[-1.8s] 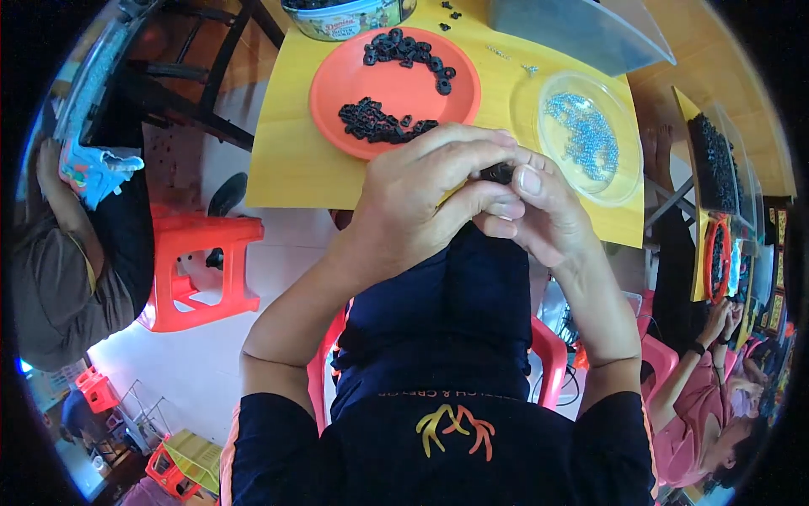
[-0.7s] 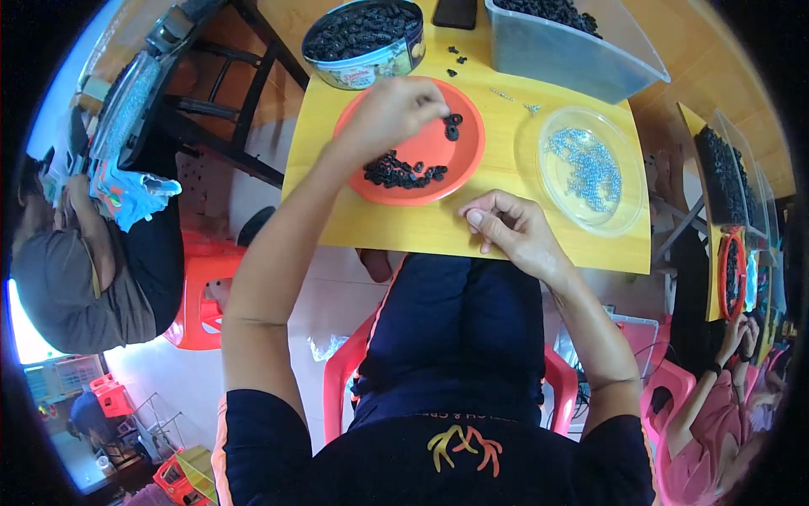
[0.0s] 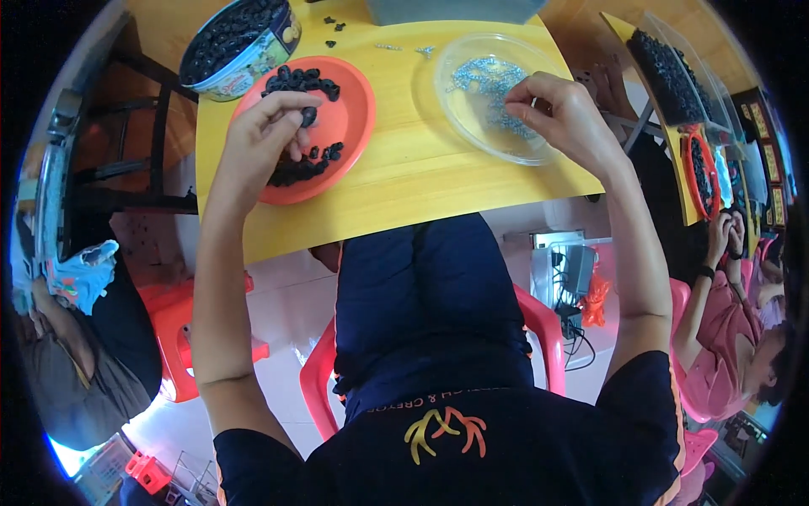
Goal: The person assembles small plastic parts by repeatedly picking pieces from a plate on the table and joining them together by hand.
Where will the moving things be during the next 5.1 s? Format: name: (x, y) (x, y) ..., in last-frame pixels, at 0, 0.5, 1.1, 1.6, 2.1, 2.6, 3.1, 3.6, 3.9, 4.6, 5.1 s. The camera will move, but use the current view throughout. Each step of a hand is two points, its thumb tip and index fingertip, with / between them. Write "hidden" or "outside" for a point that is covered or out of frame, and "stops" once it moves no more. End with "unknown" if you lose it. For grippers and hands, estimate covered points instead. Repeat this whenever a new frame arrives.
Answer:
black oval cord lock body: (307, 116) (383, 174) (444, 165) (442, 161) (378, 205) (324, 224) (336, 200) (351, 219) (351, 218) (322, 195) (367, 177)
small black plastic plunger: hidden hidden hidden hidden hidden hidden hidden hidden hidden (317, 105) (385, 172)
tiny metal spring: hidden hidden (473, 107) (448, 148) hidden hidden hidden hidden hidden hidden hidden
left hand: (300, 115)/(318, 106) (382, 188)/(391, 155) (442, 176)/(441, 155) (440, 170)/(439, 151) (376, 214)/(374, 197) (323, 236)/(321, 218) (334, 209)/(331, 192) (349, 230)/(346, 211) (348, 229)/(346, 210) (320, 206)/(315, 185) (363, 188)/(359, 168)
right hand: (517, 105)/(513, 99) (492, 126)/(490, 114) (487, 116)/(475, 107) (460, 146)/(450, 132) (401, 193)/(389, 177) (332, 141)/(326, 134) (335, 115)/(334, 106) (328, 143)/(328, 135) (323, 112)/(323, 102) (325, 108)/(317, 100) (396, 173)/(383, 161)

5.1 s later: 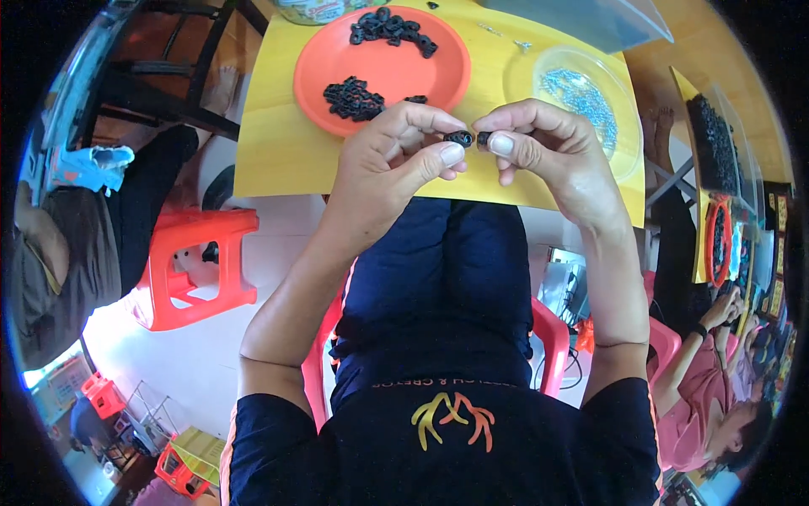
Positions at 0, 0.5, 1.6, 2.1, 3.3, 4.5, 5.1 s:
black oval cord lock body: (460, 139) (491, 146) (501, 154) (512, 167) (505, 167) (520, 166) (518, 165)
small black plastic plunger: (484, 139) (508, 146) (515, 149) (528, 163) (517, 169) (535, 163) (531, 166)
left hand: (453, 148)/(454, 128) (485, 155)/(486, 135) (495, 160)/(499, 146) (507, 176)/(513, 160) (499, 173)/(503, 161) (512, 171)/(519, 157) (509, 170)/(519, 157)
right hand: (498, 144)/(483, 128) (521, 150)/(511, 135) (520, 154)/(519, 141) (532, 171)/(533, 175) (520, 180)/(541, 190) (551, 164)/(548, 200) (541, 164)/(547, 201)

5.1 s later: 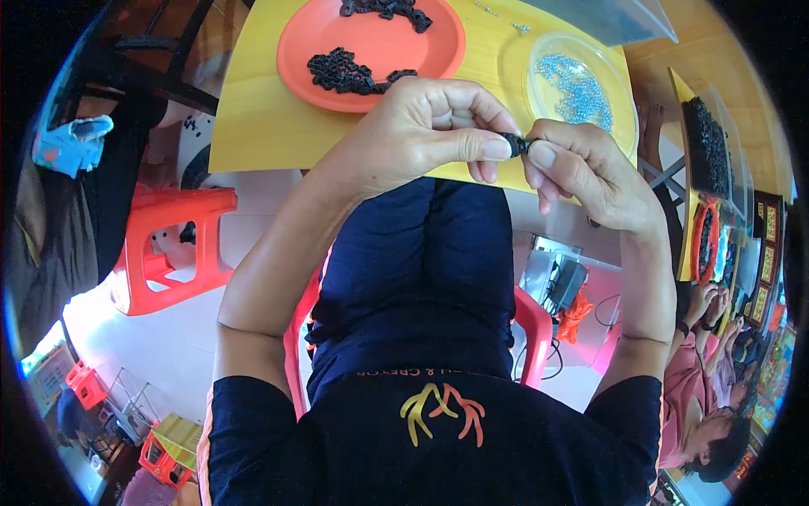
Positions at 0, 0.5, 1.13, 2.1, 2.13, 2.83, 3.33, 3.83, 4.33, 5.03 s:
black oval cord lock body: (512, 144) (504, 149) (502, 134) (505, 133) (504, 134) (517, 145) (510, 125) (505, 116) stops
small black plastic plunger: (526, 145) hidden hidden (516, 133) (516, 134) (532, 156) (525, 128) (521, 114) stops
left hand: (503, 148)/(513, 136) (498, 157)/(504, 144) (495, 139)/(502, 129) (491, 139)/(499, 128) (492, 139)/(500, 129) (505, 150)/(516, 137) (502, 130)/(512, 119) (501, 121)/(507, 107) (500, 119)/(504, 108) (500, 119)/(500, 109)
right hand: (537, 144)/(540, 183) (517, 158)/(536, 176) (520, 140)/(530, 167) (518, 144)/(535, 153) (518, 145)/(535, 154) (548, 163)/(495, 132) (546, 126)/(511, 110) (545, 113)/(523, 106) (537, 116)/(522, 113) (523, 115)/(525, 124)

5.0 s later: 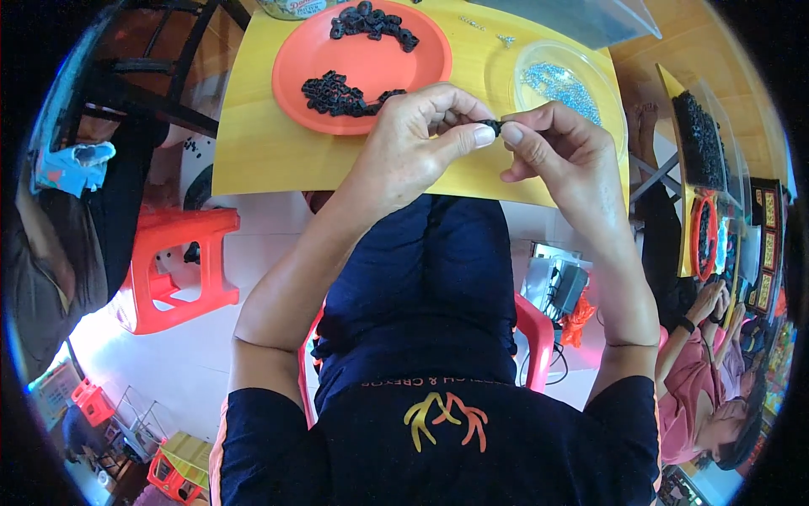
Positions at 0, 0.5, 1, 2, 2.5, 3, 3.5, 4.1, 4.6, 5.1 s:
right hand: (509, 128)/(512, 136) (515, 135)/(514, 135) (511, 129)/(514, 117) (517, 132)/(511, 122) (512, 136)/(514, 135) (507, 138)/(511, 137) (505, 130)/(509, 130) (514, 140)/(513, 135) (498, 139)/(501, 135) (501, 137)/(505, 137)

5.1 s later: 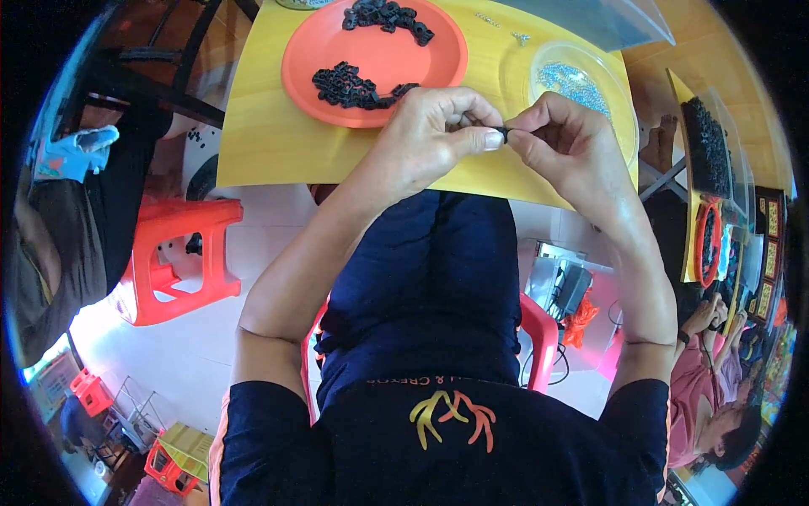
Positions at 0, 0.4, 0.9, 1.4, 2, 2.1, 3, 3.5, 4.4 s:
black oval cord lock body: (499, 134) (513, 139) (524, 134) (532, 148) hidden hidden hidden hidden hidden
small black plastic plunger: (523, 140) (524, 142) (545, 136) hidden hidden hidden hidden hidden hidden
left hand: (497, 141)/(497, 130) (503, 144)/(510, 133) (512, 147)/(527, 124) (523, 161)/(536, 134) outside outside outside outside (388, 79)/(393, 70)
right hand: (515, 135)/(519, 135) (535, 136)/(510, 132) (560, 126)/(502, 133) (569, 145)/(511, 120) (459, 140)/(449, 141) (451, 145)/(444, 146) (454, 150)/(448, 151) (457, 152)/(451, 152) (452, 147)/(443, 144)

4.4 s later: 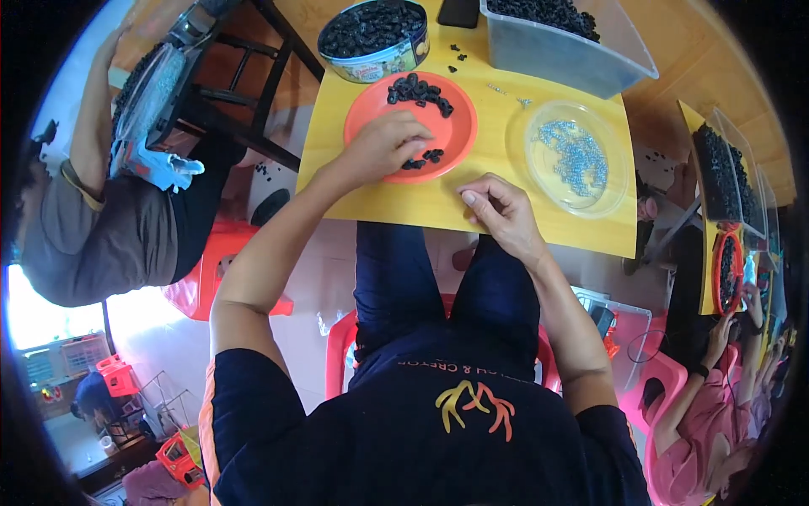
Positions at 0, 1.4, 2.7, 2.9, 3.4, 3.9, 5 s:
black oval cord lock body: hidden hidden (444, 122) (466, 137) (506, 199) (505, 195) (515, 203)
left hand: (422, 145)/(426, 138) (390, 139)/(398, 130) (444, 127)/(454, 114) (458, 142)/(468, 126) (501, 207)/(508, 192) (502, 204)/(507, 190) (513, 211)/(514, 200)
right hand: (468, 198)/(462, 196) (474, 199)/(467, 201) (465, 202)/(460, 199) (465, 210)/(462, 204) (574, 165)/(576, 159) (555, 152)/(557, 146) (532, 205)/(534, 202)

